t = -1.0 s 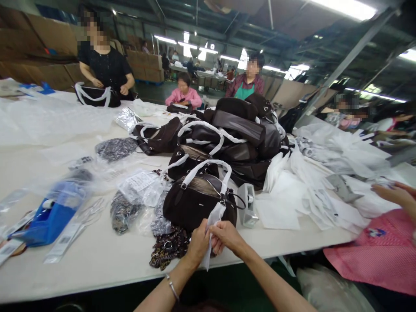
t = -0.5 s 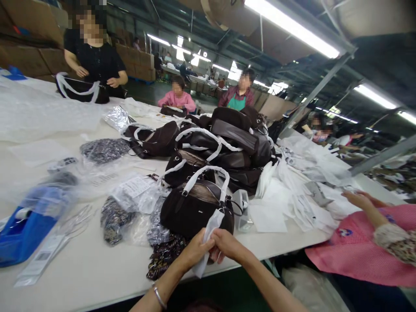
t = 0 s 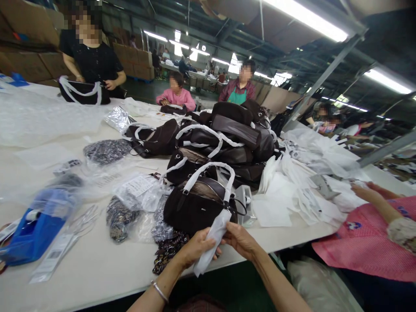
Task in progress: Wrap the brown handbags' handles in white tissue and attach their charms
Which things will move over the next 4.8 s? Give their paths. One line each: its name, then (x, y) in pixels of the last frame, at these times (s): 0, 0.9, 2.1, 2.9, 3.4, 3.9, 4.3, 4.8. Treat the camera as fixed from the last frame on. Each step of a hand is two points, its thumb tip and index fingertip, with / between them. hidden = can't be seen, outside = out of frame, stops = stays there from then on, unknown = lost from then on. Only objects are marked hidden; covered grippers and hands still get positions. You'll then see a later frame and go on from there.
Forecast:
charm wrapped in white tissue: (213, 240) (215, 227) (212, 238) (212, 234) (211, 237) (212, 237) (211, 238) (214, 234)
left hand: (217, 240)/(220, 234) (211, 244)/(211, 243) (213, 246)/(212, 244) (211, 245)/(209, 242) (212, 248)/(209, 244) (212, 249)/(209, 244) (213, 248)/(208, 242) (214, 247)/(209, 240)
right hand: (228, 221)/(220, 226) (223, 212)/(216, 213) (214, 213)/(214, 215) (228, 225)/(224, 225) (255, 211)/(254, 215) (259, 212)/(258, 215) (254, 225)/(256, 230) (231, 247)/(230, 252)

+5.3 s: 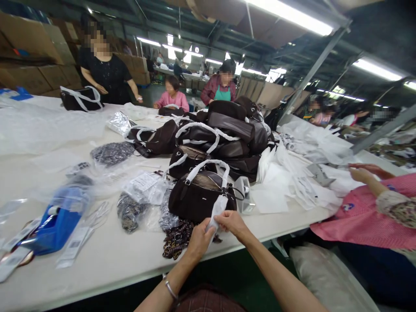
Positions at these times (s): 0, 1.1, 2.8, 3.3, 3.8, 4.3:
charm wrapped in white tissue: (217, 213) (219, 219) (215, 221) (212, 217) (211, 218) (212, 224)
left hand: (213, 229)/(216, 227) (220, 231)/(216, 217) (212, 232)/(210, 232) (206, 232)/(206, 229) (206, 232)/(206, 227) (210, 232)/(211, 222)
right hand: (215, 218)/(221, 223) (214, 218)/(214, 220) (255, 219)/(259, 222) (207, 220)/(214, 220) (215, 224)/(220, 229) (220, 214)/(216, 217)

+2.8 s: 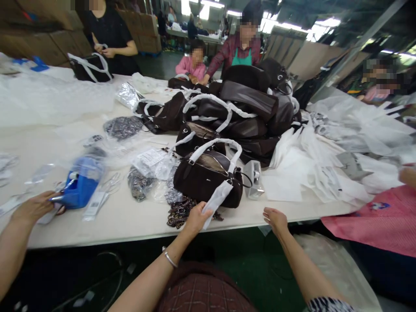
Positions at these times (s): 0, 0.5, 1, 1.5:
left hand: (211, 211)/(210, 211) (205, 210)/(206, 208) (206, 210)/(206, 206) (208, 212)/(211, 202)
right hand: (260, 204)/(263, 207) (207, 200)/(214, 201) (215, 204)/(220, 209) (221, 196)/(217, 198)

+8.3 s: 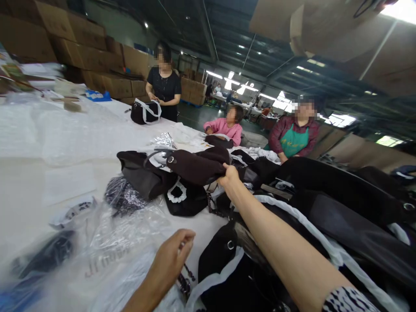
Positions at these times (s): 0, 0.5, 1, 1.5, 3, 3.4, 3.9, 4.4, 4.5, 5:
dark brown handbag with wrapped handles: (198, 166) (252, 228) hidden hidden hidden hidden hidden outside outside outside
left hand: (195, 242)/(196, 240) (167, 243)/(185, 207) unknown
right hand: (221, 157)/(218, 156) (286, 214)/(275, 203) unknown

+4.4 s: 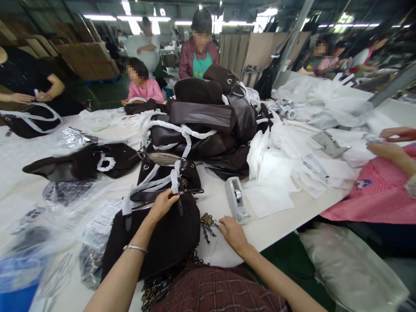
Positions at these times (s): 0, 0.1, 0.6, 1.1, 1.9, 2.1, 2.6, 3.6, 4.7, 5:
dark brown handbag with wrapped handles: (155, 236) (155, 239) (153, 239) (147, 240) stops
braided tassel charm with metal ring: (209, 224) (209, 224) (209, 227) (198, 240) (156, 286) (154, 290) (137, 298) (136, 280) (139, 264) (140, 266)
left hand: (179, 196)/(180, 195) (182, 199)/(182, 199) (177, 207)/(176, 197) (208, 217)/(219, 214) (179, 233)/(191, 229) (179, 238)/(189, 231) (166, 234)/(179, 231) (167, 228)/(173, 231) (178, 240)/(182, 224) (176, 237)/(183, 226)
right hand: (220, 227)/(219, 225) (213, 225)/(213, 219) (220, 226)/(218, 226) (215, 214)/(219, 214) (194, 226)/(199, 222) (192, 224)/(196, 219) (183, 231)/(192, 226) (178, 239)/(180, 228) (185, 223)/(186, 224) (185, 225)/(186, 228)

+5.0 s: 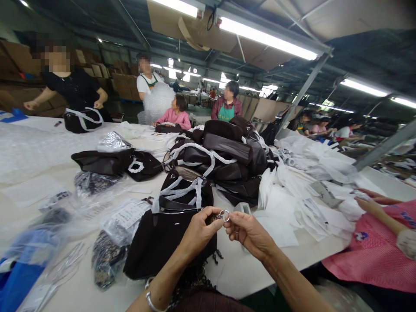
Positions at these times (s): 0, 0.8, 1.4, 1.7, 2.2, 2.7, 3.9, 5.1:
braided tassel charm with metal ring: (220, 220) (219, 221) (210, 210) (210, 209) (214, 211) (219, 220) (217, 223) (212, 209)
left hand: (225, 220)/(227, 216) (218, 222)/(223, 209) (213, 209)/(211, 211) (210, 205)/(212, 208) (211, 204)/(214, 206) (215, 211)/(219, 205) (210, 206)/(210, 215) (205, 198)/(207, 207)
right hand: (230, 214)/(227, 219) (225, 211)/(224, 218) (213, 210)/(213, 207) (213, 204)/(212, 204) (216, 203)/(212, 203) (219, 210)/(218, 213) (217, 208)/(214, 212) (211, 201)/(209, 204)

